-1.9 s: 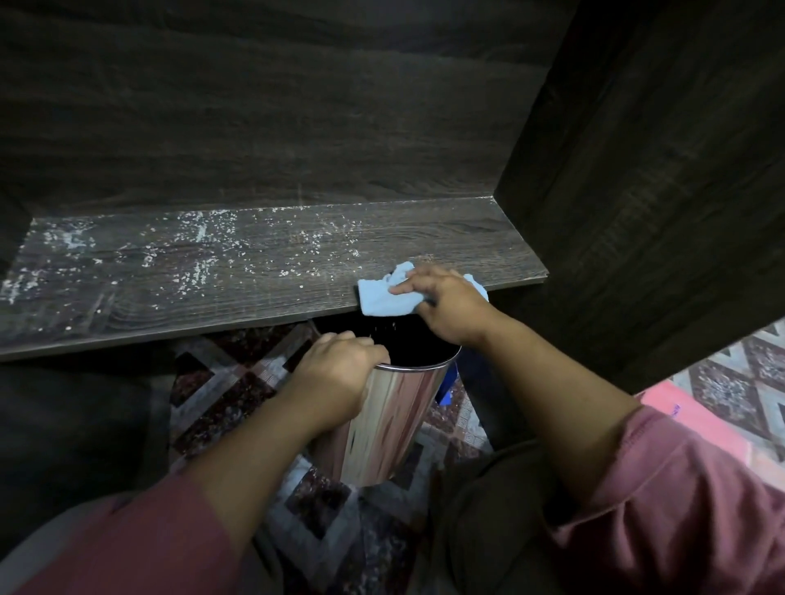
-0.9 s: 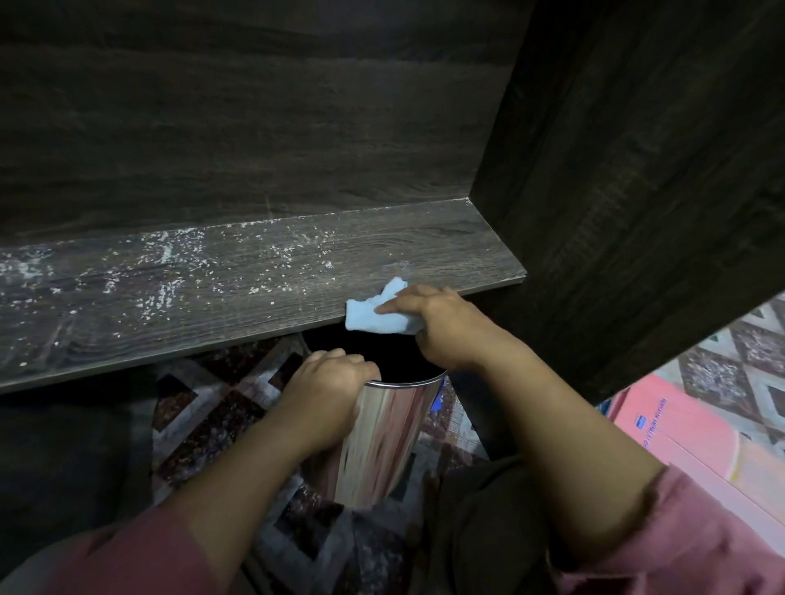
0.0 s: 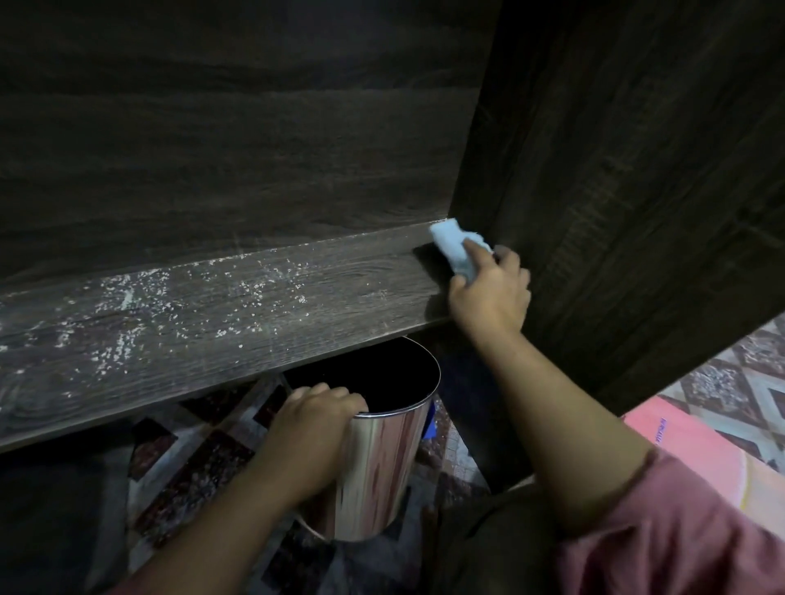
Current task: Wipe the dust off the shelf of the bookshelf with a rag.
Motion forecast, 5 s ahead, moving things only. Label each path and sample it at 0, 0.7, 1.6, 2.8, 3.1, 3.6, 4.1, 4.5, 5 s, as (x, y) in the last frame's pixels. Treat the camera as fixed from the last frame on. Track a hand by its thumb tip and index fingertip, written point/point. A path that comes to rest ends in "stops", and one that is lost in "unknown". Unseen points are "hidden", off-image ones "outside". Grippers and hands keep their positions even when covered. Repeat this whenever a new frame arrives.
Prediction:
light blue rag: (459, 247) (416, 223) (396, 216) (371, 213) (339, 240) (340, 303) (297, 244) (310, 276) (320, 324)
wood-patterned waste bin: (372, 442) (373, 434) (370, 423) (348, 433) (339, 436) (325, 448) (310, 448) (320, 455) (328, 483)
left hand: (340, 437)/(364, 423) (339, 435)/(365, 420) (341, 424)/(358, 406) (323, 411)/(342, 389) (314, 416)/(337, 387) (295, 434)/(321, 399) (287, 425)/(315, 395) (301, 428)/(325, 396) (297, 487)/(321, 451)
right hand: (461, 273)/(473, 236) (426, 247)/(422, 214) (399, 244)/(400, 213) (387, 250)/(376, 200) (359, 259)/(334, 230) (366, 309)/(327, 291) (326, 259)/(302, 238) (348, 287)/(309, 277) (360, 333)/(315, 323)

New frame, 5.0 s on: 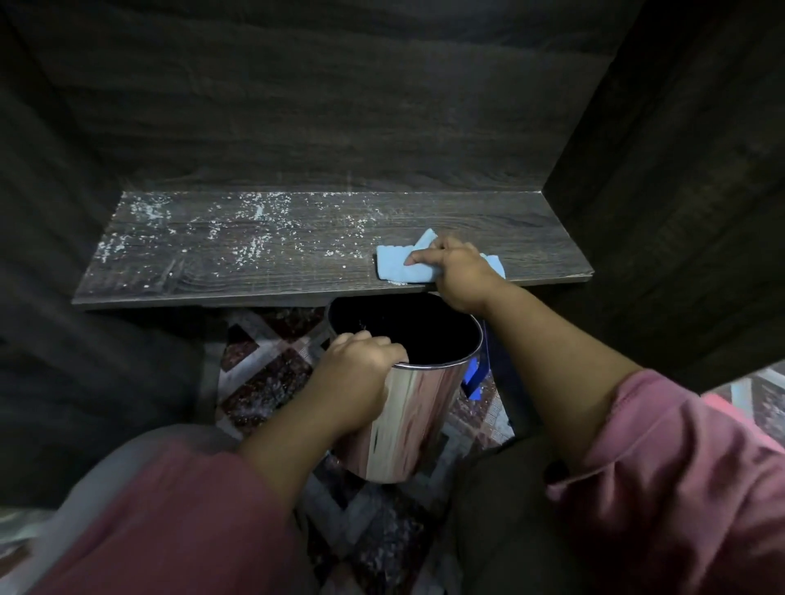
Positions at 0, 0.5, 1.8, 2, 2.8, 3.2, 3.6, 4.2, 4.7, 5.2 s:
light blue rag: (411, 263) (445, 244) (463, 227) (446, 255) (555, 236) (408, 264) (434, 243) (365, 166) (364, 195) (374, 232)
wood-patterned waste bin: (402, 389) (409, 391) (396, 380) (394, 380) (405, 373) (406, 370) (395, 368) (362, 369) (355, 365) (361, 371)
left hand: (378, 386)/(400, 364) (382, 384)/(408, 373) (383, 367)/(397, 356) (377, 371)/(396, 358) (392, 361)/(407, 353) (394, 361)/(404, 353) (382, 356)/(392, 349) (345, 343)/(369, 335) (332, 341)/(358, 332) (335, 349)/(362, 341)
right hand: (445, 277)/(407, 261) (479, 264)/(448, 243) (489, 256)/(466, 221) (457, 290)/(441, 249) (537, 266)/(552, 238) (433, 281)/(412, 250) (453, 286)/(437, 243) (402, 198)/(381, 157) (390, 206)/(373, 192) (404, 239)/(381, 229)

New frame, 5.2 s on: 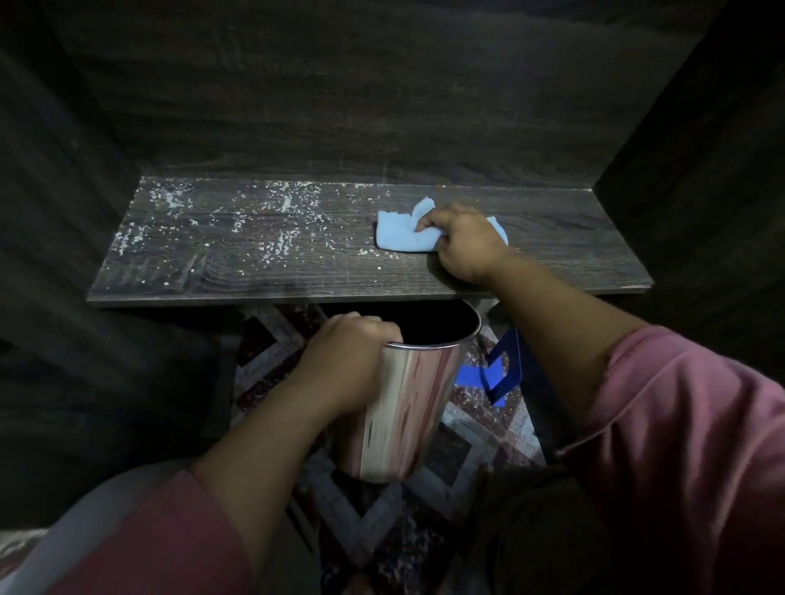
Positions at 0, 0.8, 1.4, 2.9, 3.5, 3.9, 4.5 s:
light blue rag: (411, 229) (424, 298) (429, 293) (434, 221) (434, 309) (446, 296) (434, 182)
wood-patterned waste bin: (397, 386) (405, 418) (411, 406) (402, 390) (404, 396) (410, 393) (411, 379)
left hand: (369, 360)/(399, 353) (388, 402)/(407, 391) (399, 390)/(417, 374) (390, 369)/(405, 359) (388, 373)/(410, 365) (390, 370)/(417, 361) (384, 357)/(411, 353)
right hand: (445, 239)/(419, 227) (469, 307)/(435, 290) (465, 307)/(441, 280) (452, 248)/(438, 218) (473, 297)/(431, 301) (483, 290)/(445, 280) (467, 199)/(452, 173)

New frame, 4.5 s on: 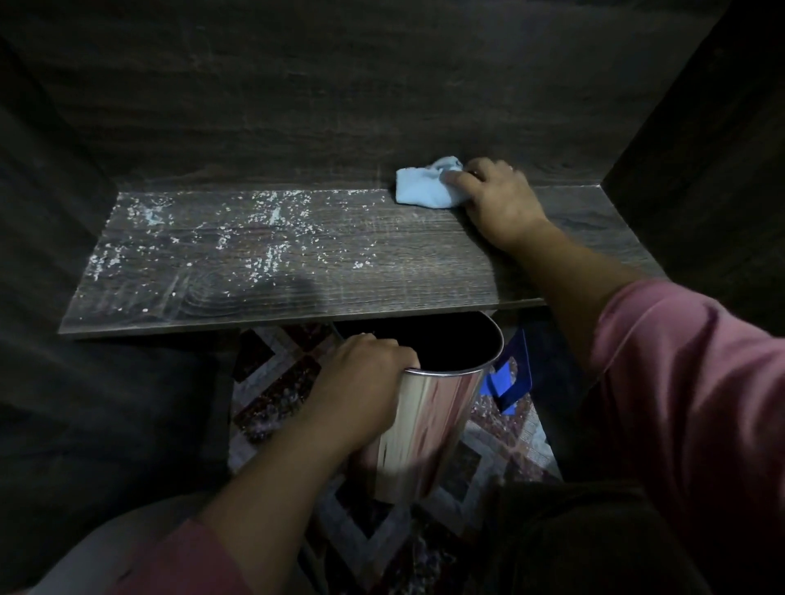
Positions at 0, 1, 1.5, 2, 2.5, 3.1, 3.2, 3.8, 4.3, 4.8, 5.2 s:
light blue rag: (432, 185) (468, 237) (529, 214) (428, 285) (438, 263) (428, 317) (428, 287) (443, 284) (469, 284) (452, 187) (390, 149)
wood-patterned waste bin: (415, 402) (414, 408) (412, 409) (409, 415) (405, 422) (409, 427) (410, 422) (428, 423) (430, 412) (425, 402) (408, 398)
left hand: (385, 380)/(414, 373) (390, 383)/(421, 374) (388, 380)/(420, 376) (385, 396)/(413, 383) (379, 396)/(410, 388) (386, 398)/(415, 386) (386, 398)/(416, 389) (399, 409)/(415, 394) (427, 290)/(429, 272) (436, 191)/(425, 157) (354, 174)/(357, 151)
right hand: (468, 202)/(451, 175) (498, 261)/(478, 218) (531, 236)/(541, 208) (462, 302)/(432, 280) (480, 292)/(458, 249) (470, 322)/(447, 289) (474, 309)/(452, 274) (454, 453)/(454, 395) (455, 421)/(447, 393) (447, 404)/(435, 380) (435, 400)/(424, 379)

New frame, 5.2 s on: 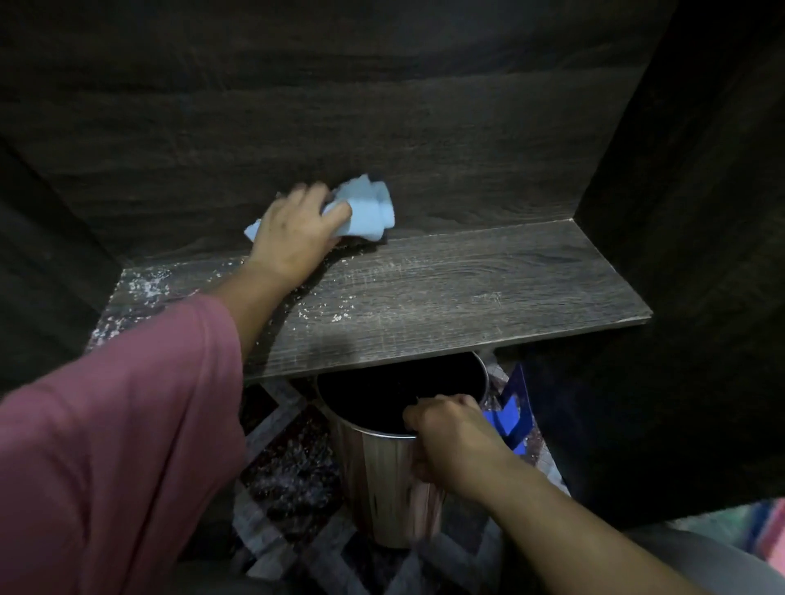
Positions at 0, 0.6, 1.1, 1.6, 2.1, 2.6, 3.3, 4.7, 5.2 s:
light blue rag: (358, 210) (372, 239) (387, 252) (396, 295) (410, 331) (367, 322) (372, 344) (123, 345) (276, 326)
wood-patterned waste bin: (392, 447) (396, 442) (400, 444) (399, 458) (383, 466) (384, 470) (372, 467) (330, 468) (328, 470)
left hand: (329, 234)/(329, 215) (353, 256)/(358, 233) (375, 260)/(371, 237) (381, 317)/(381, 276) (390, 350)/(393, 308) (358, 340)/(349, 309) (368, 359)/(362, 315) (142, 377)/(107, 359) (277, 348)/(257, 319)
right hand: (419, 448)/(408, 425) (420, 448)/(409, 426) (428, 448)/(416, 432) (424, 465)/(409, 441) (413, 481)/(397, 457) (417, 486)/(399, 458) (402, 479)/(384, 456) (361, 468)/(338, 452) (363, 471)/(340, 455)

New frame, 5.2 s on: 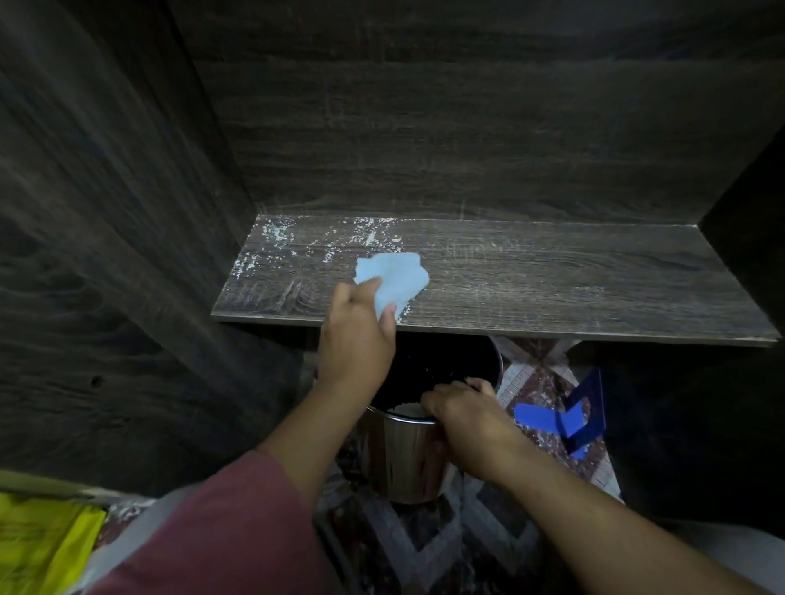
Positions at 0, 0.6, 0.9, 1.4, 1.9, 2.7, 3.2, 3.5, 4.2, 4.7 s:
light blue rag: (391, 280) (425, 286) (462, 278) (469, 312) (477, 272) (481, 320) (402, 227) (389, 243) (447, 287) (432, 229)
wood-patterned waste bin: (411, 417) (427, 414) (429, 413) (439, 416) (451, 410) (447, 417) (439, 401) (437, 396) (437, 408) (440, 397)
left hand: (388, 300)/(373, 272) (416, 315)/(403, 289) (445, 305)/(432, 278) (450, 329)/(449, 303) (457, 288)/(467, 265) (443, 332)/(465, 309) (376, 249)/(384, 218) (365, 261)/(373, 234) (425, 297)/(440, 272) (414, 251)/(419, 229)
right hand: (442, 426)/(422, 407) (448, 432)/(436, 406) (454, 429)/(442, 405) (465, 433)/(449, 404) (475, 422)/(463, 398) (470, 431)/(456, 403) (478, 479)/(459, 442) (470, 461)/(459, 438) (468, 464)/(458, 440) (466, 457)/(457, 426)

